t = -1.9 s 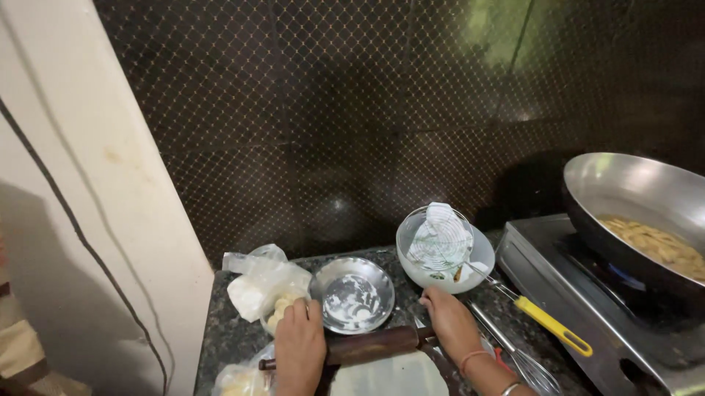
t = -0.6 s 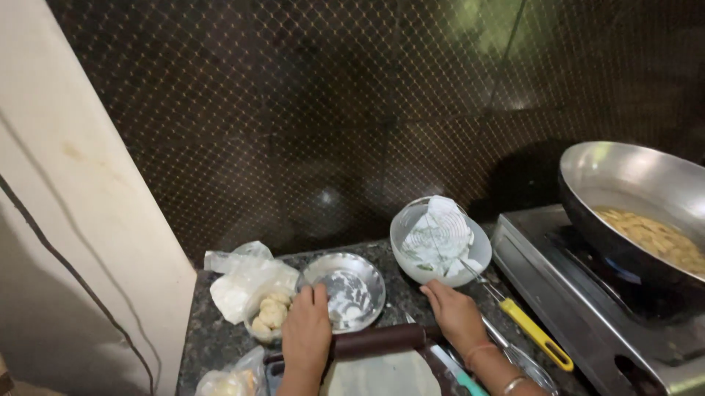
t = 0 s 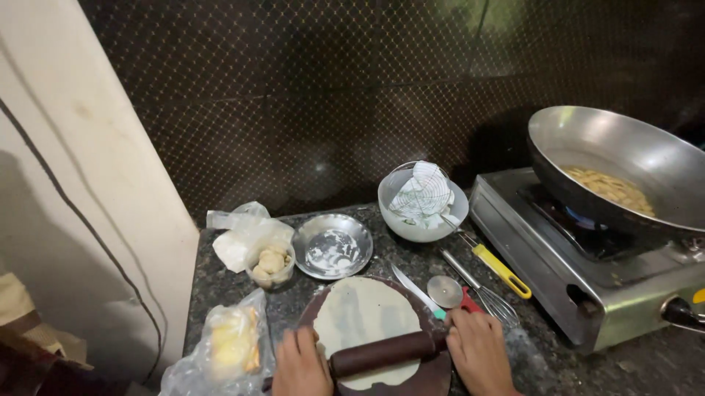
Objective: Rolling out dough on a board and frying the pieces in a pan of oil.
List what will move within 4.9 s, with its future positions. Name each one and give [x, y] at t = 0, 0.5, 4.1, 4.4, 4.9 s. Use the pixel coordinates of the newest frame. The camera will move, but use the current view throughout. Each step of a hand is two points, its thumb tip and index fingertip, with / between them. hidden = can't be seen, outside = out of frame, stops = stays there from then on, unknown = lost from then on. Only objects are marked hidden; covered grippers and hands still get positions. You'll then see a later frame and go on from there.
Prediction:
dark wooden rolling pin: [382, 353] [367, 338] [384, 355] [386, 306] [386, 334]
left hand: [320, 353]/[314, 332] [296, 341]/[284, 327] [347, 346]/[324, 332] [338, 267]/[331, 268] [339, 302]/[317, 299]
right hand: [451, 332]/[449, 323] [423, 297]/[428, 297] [441, 344]/[447, 346] [434, 277]/[437, 276] [446, 316]/[449, 313]

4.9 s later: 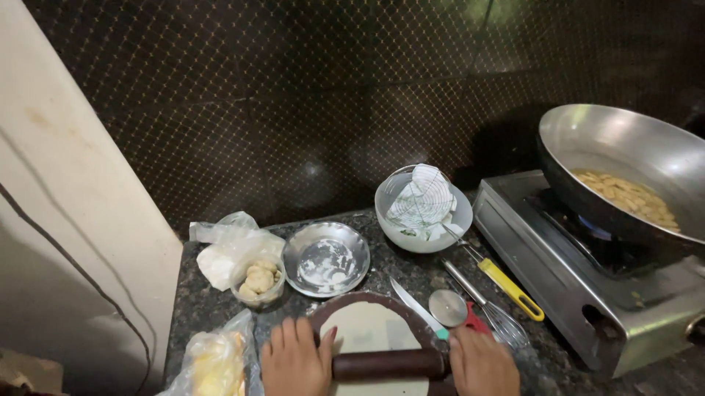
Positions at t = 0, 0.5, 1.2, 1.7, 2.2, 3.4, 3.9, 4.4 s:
dark wooden rolling pin: [386, 365] outside [395, 387] outside [337, 362] outside [330, 312] [352, 349]
left hand: [333, 331]/[308, 328] [315, 395]/[300, 394] [327, 365]/[307, 333] unknown
right hand: [453, 341]/[456, 337] [465, 383]/[467, 376] [464, 365]/[467, 355] outside [369, 298]/[376, 292] [432, 369]/[430, 349] [375, 267]/[379, 261] [414, 307]/[417, 303]

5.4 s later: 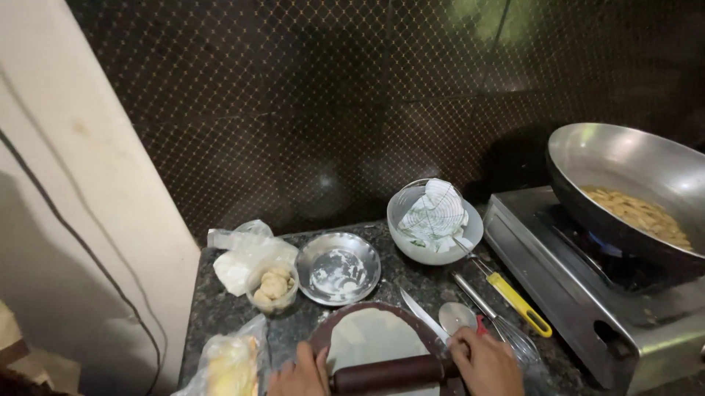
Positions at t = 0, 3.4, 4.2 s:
dark wooden rolling pin: [388, 375] hidden [378, 346]
flat round dough sheet: [381, 352] [377, 368] [384, 373]
right hand: [454, 343]/[457, 337] [389, 327]/[393, 324] [420, 301]/[428, 304]

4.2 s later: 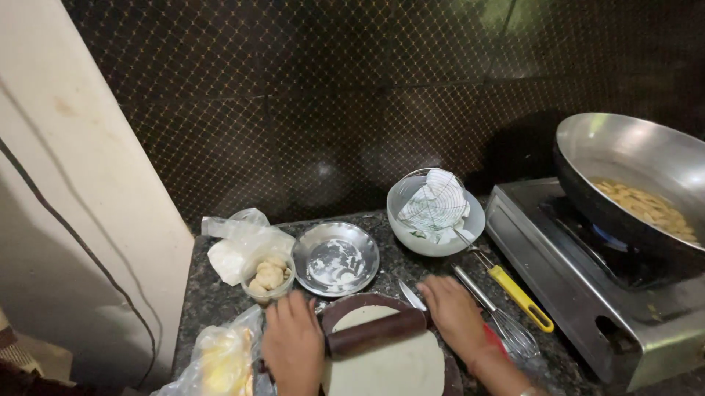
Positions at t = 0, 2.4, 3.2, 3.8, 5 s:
dark wooden rolling pin: [377, 333] [386, 395] [359, 338] [399, 392] hidden
flat round dough sheet: [384, 362] [384, 362] [384, 362] [383, 354] [368, 347]
left hand: [310, 305]/[300, 307] [308, 384]/[290, 376] [304, 310]/[289, 330] outside [361, 379]/[362, 382]
right hand: [420, 289]/[428, 293] [447, 349]/[454, 345] [399, 274]/[405, 262] [388, 320]/[392, 312] [392, 317]/[393, 299]

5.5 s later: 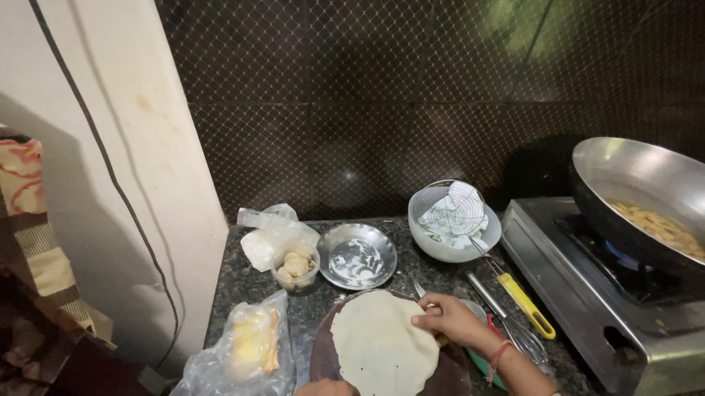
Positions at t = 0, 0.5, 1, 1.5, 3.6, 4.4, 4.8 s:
dark wooden rolling pin: hidden hidden [385, 334] [386, 329] [414, 363] [415, 358] [422, 395]
left hand: [342, 389]/outside outside [337, 303]/[323, 315] [333, 303]/[322, 299] [355, 349]/[339, 336] [356, 342]/[351, 332] unknown
right hand: [412, 325]/[415, 318] [440, 343]/[441, 329] [427, 293]/[435, 293] [432, 287]/[436, 289] [477, 331]/[475, 326] [488, 331]/[476, 310] [498, 366]/[495, 356]

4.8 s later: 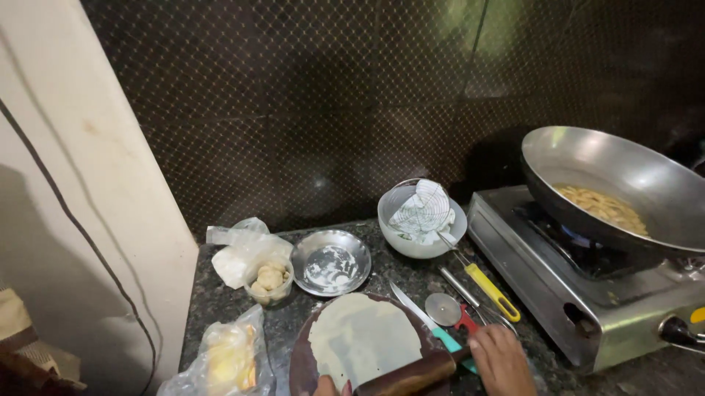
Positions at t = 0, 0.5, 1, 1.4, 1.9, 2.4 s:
dark wooden rolling pin: [407, 377] [350, 317] [340, 287] [355, 322] [362, 283] [368, 323]
right hand: [474, 341]/[471, 332] [398, 273]/[407, 274] [383, 241]/[387, 242] [404, 273]/[409, 277] [406, 245]/[409, 249] [421, 284]/[426, 288]

